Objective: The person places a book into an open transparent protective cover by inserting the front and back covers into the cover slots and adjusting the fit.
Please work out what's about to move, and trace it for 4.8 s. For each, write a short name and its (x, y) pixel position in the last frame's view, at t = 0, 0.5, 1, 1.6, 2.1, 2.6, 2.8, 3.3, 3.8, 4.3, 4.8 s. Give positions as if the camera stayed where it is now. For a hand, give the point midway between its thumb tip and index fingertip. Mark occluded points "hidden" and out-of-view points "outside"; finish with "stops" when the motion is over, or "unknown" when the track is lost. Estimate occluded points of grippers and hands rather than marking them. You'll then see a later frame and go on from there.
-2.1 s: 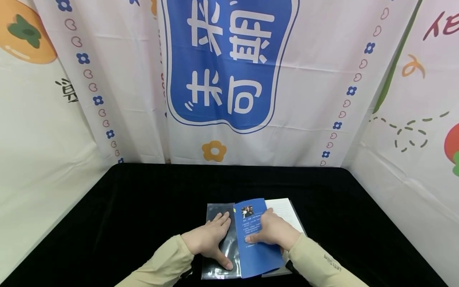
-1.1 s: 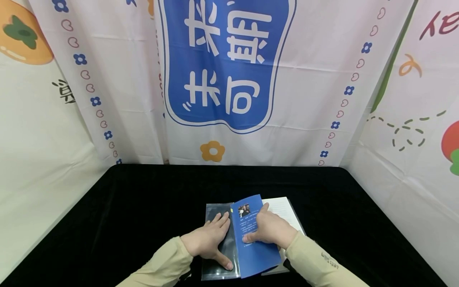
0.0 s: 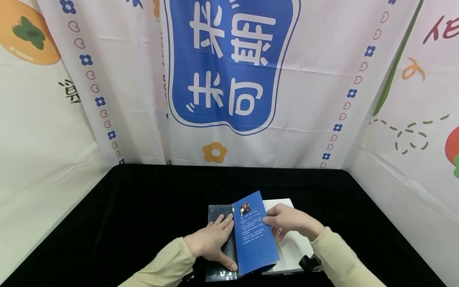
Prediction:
right hand: (254, 221) (257, 225) (256, 227) (255, 227) (254, 228) (253, 229) stops

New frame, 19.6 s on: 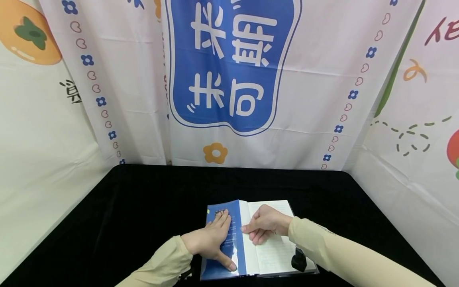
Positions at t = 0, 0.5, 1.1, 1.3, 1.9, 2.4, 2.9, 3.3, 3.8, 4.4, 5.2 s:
right hand: (239, 231) (238, 232) (238, 232) (238, 231) (239, 232) (251, 215) (273, 207) (274, 203) (272, 205) (270, 205) (268, 208)

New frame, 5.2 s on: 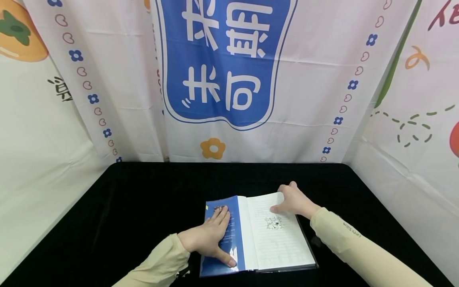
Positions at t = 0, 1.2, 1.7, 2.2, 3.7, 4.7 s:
right hand: (267, 203) (271, 197) (274, 202) (275, 200) (270, 195) (258, 205)

